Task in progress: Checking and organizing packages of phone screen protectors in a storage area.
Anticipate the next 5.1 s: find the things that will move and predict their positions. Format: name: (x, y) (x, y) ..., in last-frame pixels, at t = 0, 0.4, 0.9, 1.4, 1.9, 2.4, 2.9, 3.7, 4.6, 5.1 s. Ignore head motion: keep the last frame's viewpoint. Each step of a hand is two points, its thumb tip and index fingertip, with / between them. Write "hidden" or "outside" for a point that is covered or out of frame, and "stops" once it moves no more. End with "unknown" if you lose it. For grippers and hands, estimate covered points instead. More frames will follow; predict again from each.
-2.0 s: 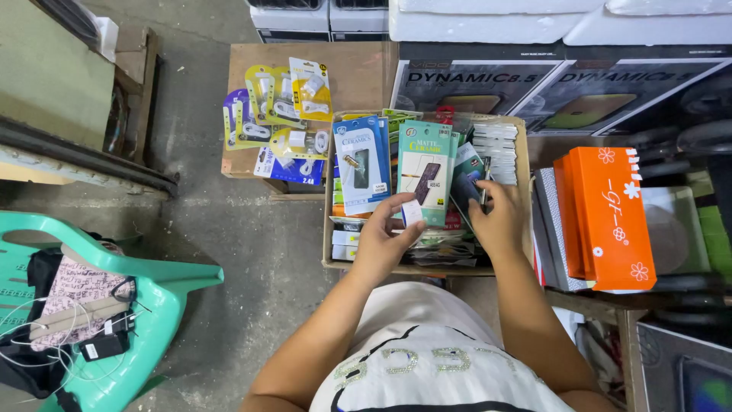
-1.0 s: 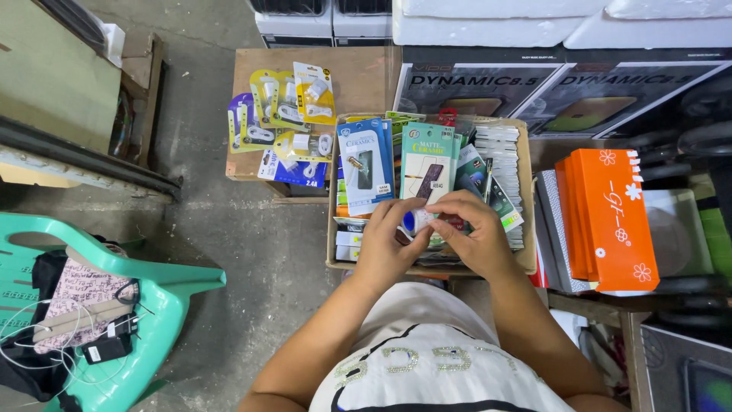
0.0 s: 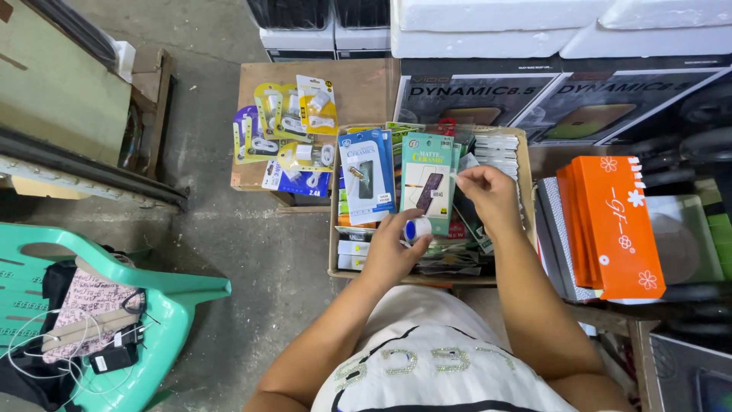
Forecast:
white label roll with blue core: (417, 230) (423, 234) (433, 240) (434, 241) (435, 241) (435, 241) (434, 240) (411, 225) (387, 222) (436, 225)
teal screen protector pack with purple phone picture: (427, 183) (425, 180) (424, 180) (426, 181) (427, 181) (427, 180) (428, 181) (446, 181) (381, 179) (380, 179)
teal screen protector pack with blue phone picture: hidden hidden hidden hidden hidden hidden hidden (412, 173) (431, 179) (437, 181)
left hand: (429, 238)/(420, 212) (432, 244)/(424, 215) (440, 251)/(435, 223) (440, 252)/(436, 224) (440, 252)/(436, 224) (440, 252)/(437, 225) (439, 252)/(437, 225) (419, 234)/(410, 207) (393, 233)/(385, 205) (440, 237)/(439, 209)
right hand: (459, 180)/(460, 177) (445, 176)/(443, 148) (442, 161)/(445, 156) (446, 170)/(450, 170) (444, 171)/(449, 173) (444, 171)/(451, 172) (452, 169)/(463, 156) (465, 188)/(478, 166) (414, 188)/(418, 178) (454, 174)/(466, 170)

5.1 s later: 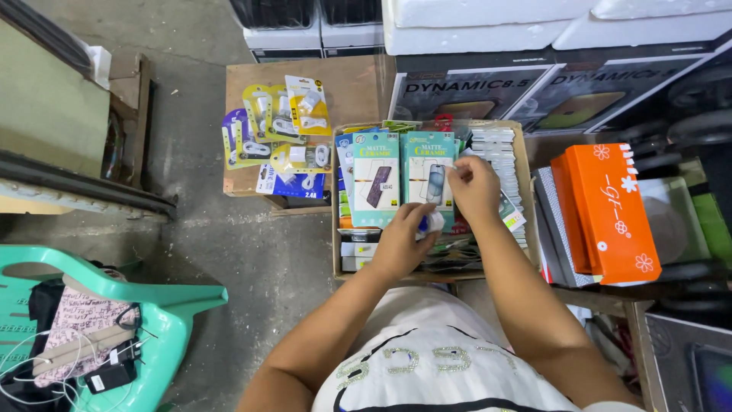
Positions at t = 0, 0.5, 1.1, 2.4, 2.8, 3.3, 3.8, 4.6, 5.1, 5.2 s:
white label roll with blue core: (431, 222) (438, 226) (442, 212) (445, 203) (455, 199) (458, 198) (470, 191) (537, 205) stops
teal screen protector pack with blue phone picture: (430, 179) (429, 180) (427, 179) (427, 173) (440, 171) (432, 173) (447, 169) stops
left hand: (436, 234)/(433, 206) (439, 241)/(440, 211) (441, 224)/(444, 195) (447, 215)/(447, 186) (459, 212)/(455, 183) (461, 211)/(457, 181) (478, 200)/(469, 173) (543, 217)/(539, 187) stops
right hand: (446, 170)/(458, 165) (438, 163)/(453, 162) (438, 164)/(446, 159) (449, 158)/(450, 160) (473, 159)/(469, 154) (439, 161)/(446, 159) (567, 160)/(563, 160) (635, 170)/(643, 170) stops

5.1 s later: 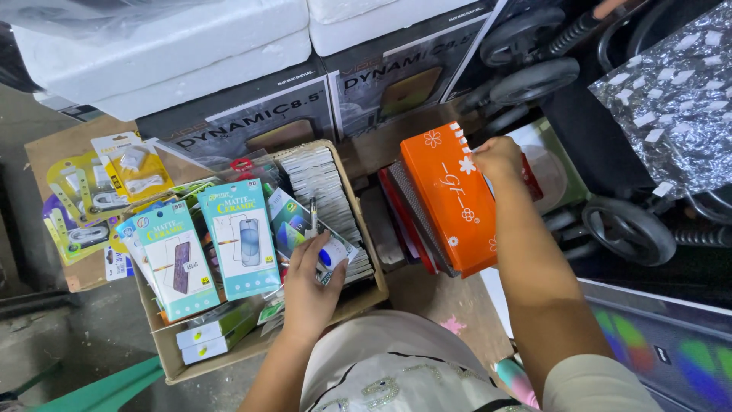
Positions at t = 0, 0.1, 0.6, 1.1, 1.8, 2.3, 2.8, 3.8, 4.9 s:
white label roll with blue core: (332, 254) (331, 254) (327, 256) (324, 257) (315, 259) (295, 272) (242, 312) (247, 305) (251, 301)
left hand: (343, 264)/(325, 235) (344, 263)/(327, 235) (340, 265)/(322, 237) (337, 264)/(317, 236) (328, 269)/(308, 240) (311, 284)/(289, 251) (259, 323)/(238, 291) (257, 315)/(241, 285) (261, 312)/(245, 283)
right hand: (473, 157)/(477, 157) (470, 157)/(475, 156) (470, 156)/(473, 155) (476, 154)/(477, 151) (479, 147)/(485, 142) (331, 255)/(325, 235) (247, 317)/(236, 302) (268, 207)/(275, 204) (278, 201)/(287, 192)

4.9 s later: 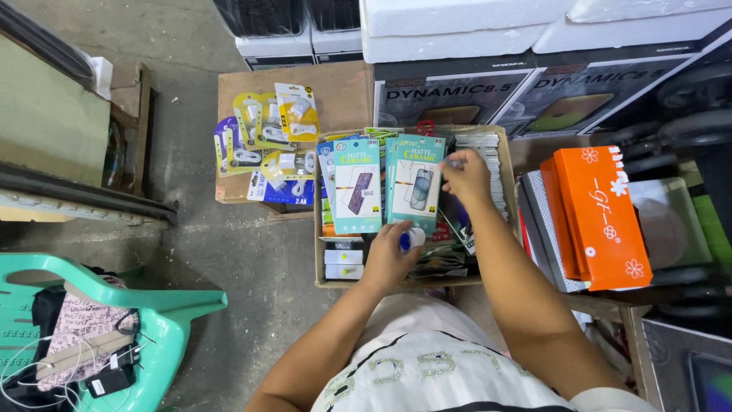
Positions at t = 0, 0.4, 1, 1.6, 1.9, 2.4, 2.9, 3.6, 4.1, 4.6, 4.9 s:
white label roll with blue core: (412, 238) (407, 238) (384, 232) (413, 229) (417, 222) (419, 221) (420, 221) (420, 219) (422, 218) hidden hidden
teal screen protector pack with blue phone picture: (415, 184) (425, 176) (364, 179) stops
left hand: (419, 249)/(410, 221) (416, 248)/(406, 220) (395, 244)/(381, 214) (418, 241)/(411, 211) (423, 230)/(423, 203) (420, 231)/(422, 203) (422, 230)/(422, 201) stops
right hand: (443, 162)/(451, 157) (436, 176)/(450, 170) (378, 174)/(393, 165) (446, 171)/(448, 164) (438, 174)/(438, 164) (444, 166)/(446, 162) (439, 177)/(436, 168) (437, 186)/(434, 169) (437, 170)/(439, 170) (434, 163)/(440, 168) (445, 156)/(447, 160)

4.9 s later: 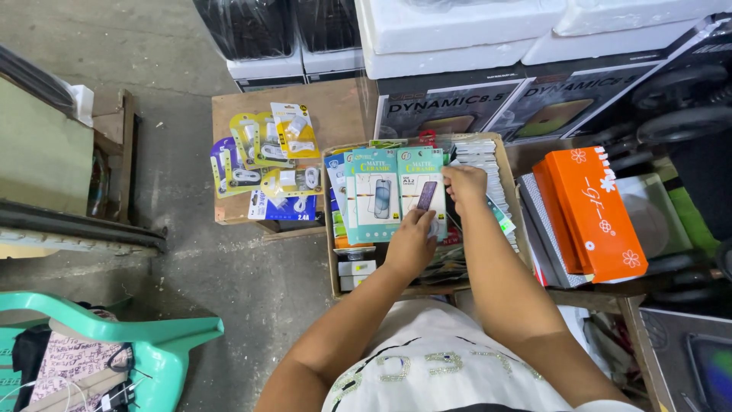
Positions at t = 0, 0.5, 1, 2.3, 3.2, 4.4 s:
green screen protector pack with purple phone picture: (421, 193) (422, 192) (422, 193) (461, 219) (460, 212) (480, 198)
left hand: (433, 240)/(433, 211) (433, 240)/(435, 211) (434, 241)/(437, 214) (449, 227)/(449, 229) (452, 224)/(451, 221) (454, 210)/(456, 213)
right hand: (443, 168)/(446, 172) (436, 177)/(442, 179) (438, 177)/(439, 177) (463, 204)/(461, 184) (461, 193)/(464, 187) (500, 206)/(508, 202)

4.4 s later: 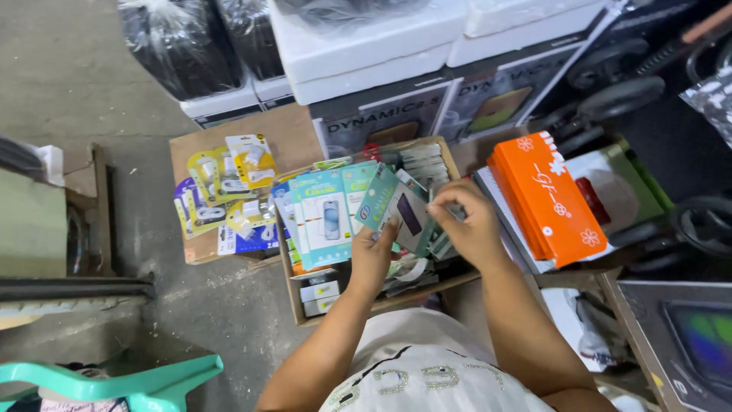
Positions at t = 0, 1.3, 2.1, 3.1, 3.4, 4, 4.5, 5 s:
white label roll with blue core: hidden hidden hidden (328, 241) (329, 247) (349, 253) (355, 249) (368, 250)
green screen protector pack with purple phone picture: (398, 209) (483, 203) (472, 205) (375, 210) (362, 209) stops
left hand: (394, 220)/(400, 223) (468, 219)/(468, 221) (459, 221)/(460, 226) (348, 245)/(316, 211) (352, 252)/(329, 223) (368, 259)/(352, 232) (373, 256)/(358, 227) (384, 260)/(371, 230)
right hand: (430, 211)/(437, 207) (566, 164)/(574, 164) (569, 163)/(579, 165) (400, 212)/(404, 178) (369, 235)/(361, 219) (363, 254)/(359, 237) (370, 247)/(371, 241) (398, 189)/(400, 184)

